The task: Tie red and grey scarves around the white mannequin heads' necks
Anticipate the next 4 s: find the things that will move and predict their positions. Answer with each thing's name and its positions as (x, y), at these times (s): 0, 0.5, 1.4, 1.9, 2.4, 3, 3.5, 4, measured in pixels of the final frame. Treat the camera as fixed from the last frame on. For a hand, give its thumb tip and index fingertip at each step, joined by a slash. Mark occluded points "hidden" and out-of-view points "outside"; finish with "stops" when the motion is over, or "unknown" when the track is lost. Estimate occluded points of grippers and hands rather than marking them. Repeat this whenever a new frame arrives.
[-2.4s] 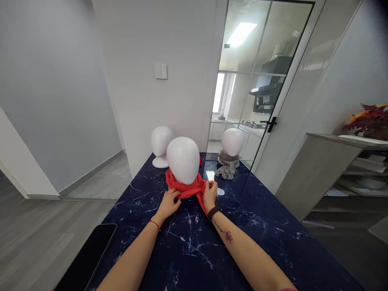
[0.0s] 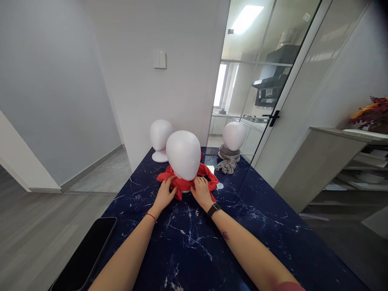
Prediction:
white mannequin head: (184, 158) (184, 158) (184, 158) (184, 158) (186, 157) (208, 139) (238, 132) (260, 124)
coral red scarf: (183, 185) (181, 186) (181, 190) (182, 191) (179, 190) (180, 179) (177, 181) (187, 178)
left hand: (176, 186)/(176, 176) (169, 182)/(169, 179) (174, 191)/(174, 186) (181, 195)/(179, 189) (177, 194)/(178, 190) (173, 184)/(170, 175) (163, 182)/(164, 182) (189, 182)/(185, 177)
right hand: (193, 186)/(190, 180) (191, 190)/(187, 185) (189, 184)/(188, 188) (187, 184)/(194, 173) (180, 175)/(190, 170) (194, 155)/(197, 151) (225, 143)/(221, 141) (232, 141)/(237, 135)

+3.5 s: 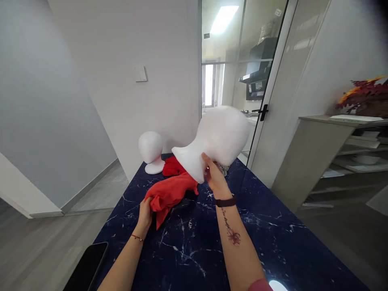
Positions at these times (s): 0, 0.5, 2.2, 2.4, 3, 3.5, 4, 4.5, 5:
white mannequin head: (216, 141) (236, 132) (135, 170) stops
white mannequin head: (223, 140) (223, 140) (223, 140) (223, 140) (223, 140) (223, 140) (209, 172) (200, 177) (201, 176)
coral red scarf: (170, 192) (181, 187) (180, 187) (178, 189) (173, 185) stops
grey scarf: (223, 169) (223, 169) (223, 169) (223, 169) (223, 169) (219, 166) (206, 208) (192, 217) (196, 220)
left hand: (154, 198)/(155, 197) (181, 193)/(177, 188) (164, 195)/(167, 192) (168, 210)/(169, 211) (184, 201)/(185, 191) (182, 201)/(182, 194) (181, 199)/(183, 190) (181, 217)/(188, 201) (188, 222)/(196, 213)
right hand: (204, 154)/(203, 151) (209, 153)/(218, 143) (155, 196)/(156, 184) (189, 183)/(195, 175) (223, 166)/(222, 164) (219, 163)/(220, 164) (201, 206)/(201, 203) (183, 221)/(185, 214) (197, 209)/(194, 213)

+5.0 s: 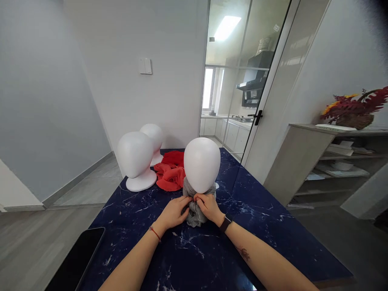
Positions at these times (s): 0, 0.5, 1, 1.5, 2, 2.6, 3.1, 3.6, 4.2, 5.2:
grey scarf: (195, 209) (195, 209) (197, 210) (198, 207) (193, 220) (197, 209) (198, 211) stops
left hand: (188, 209)/(196, 201) (187, 213)/(192, 212) (197, 217)/(190, 219) (188, 209)/(196, 207) (190, 205)/(197, 197) (176, 197)/(173, 192) (185, 207)/(190, 190) (183, 207)/(194, 193) (185, 200)/(190, 199) (193, 205)/(197, 204)
right hand: (197, 197)/(193, 202) (198, 195)/(196, 201) (199, 194)/(197, 200) (199, 193)/(199, 201) (201, 193)/(201, 202) (222, 190)/(222, 193) (214, 182)/(211, 178) (215, 188)/(212, 186) (221, 193)/(216, 188) (213, 184)/(210, 182)

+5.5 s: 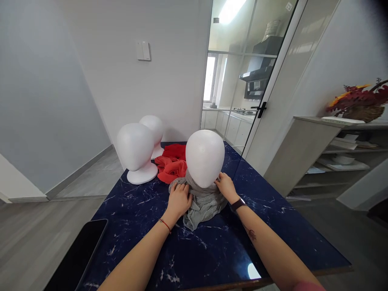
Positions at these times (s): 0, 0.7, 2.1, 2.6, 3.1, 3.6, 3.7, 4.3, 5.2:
white mannequin head: (205, 160) (205, 160) (205, 160) (210, 158) (216, 156) (222, 154) (221, 153) (231, 154) (234, 157)
left hand: (191, 193)/(190, 191) (190, 195)/(195, 180) (196, 201)/(199, 200) (194, 201)/(199, 194) (196, 200)/(199, 196) (201, 205)/(203, 202) (203, 206)/(205, 199) (188, 195)/(196, 183) (198, 203)/(202, 189)
right hand: (218, 180)/(215, 176) (216, 176)/(214, 173) (205, 183)/(208, 170) unknown

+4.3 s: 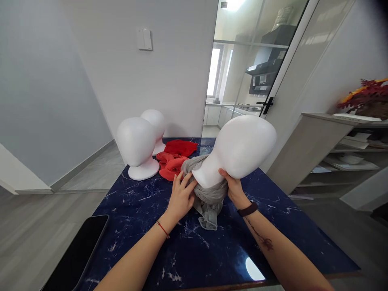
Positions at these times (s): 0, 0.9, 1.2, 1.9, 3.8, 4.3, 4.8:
white mannequin head: (238, 151) (243, 154) (218, 164) (251, 151) hidden hidden (119, 181)
grey scarf: (208, 196) (206, 202) (212, 221) (187, 190) hidden (186, 191) (185, 191)
left hand: (190, 193)/(199, 181) (201, 202)/(205, 187) (186, 191)/(191, 185) (161, 174)/(163, 175) unknown
right hand: (220, 170)/(225, 161) (237, 168)/(223, 160) (216, 185)/(208, 173) (251, 161)/(236, 154) unknown

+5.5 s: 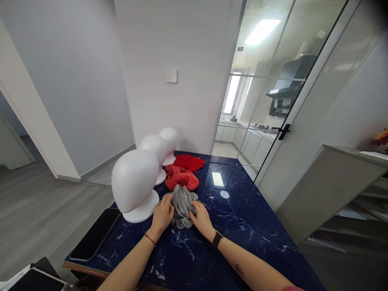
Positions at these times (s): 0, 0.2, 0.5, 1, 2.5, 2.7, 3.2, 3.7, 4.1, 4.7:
grey scarf: (183, 206) (182, 207) (183, 205) (181, 207) (179, 211) (180, 215) (181, 224) (186, 223) (182, 226) (188, 216)
left hand: (170, 205)/(176, 196) (173, 209)/(180, 200) (172, 212)/(179, 204) (171, 220)/(179, 212) (172, 228)/(176, 212) (169, 228)/(174, 221) (168, 227)/(166, 232) (162, 221)/(164, 223) (166, 223)/(171, 225) (171, 227)/(171, 226)
right hand: (192, 211)/(189, 204) (192, 211)/(190, 204) (191, 211)/(190, 204) (192, 212)/(192, 207) (189, 217)/(189, 216) (190, 215)/(189, 215) (196, 212)/(195, 211) (222, 213)/(218, 208) (171, 239)/(173, 219) (207, 214)/(206, 207)

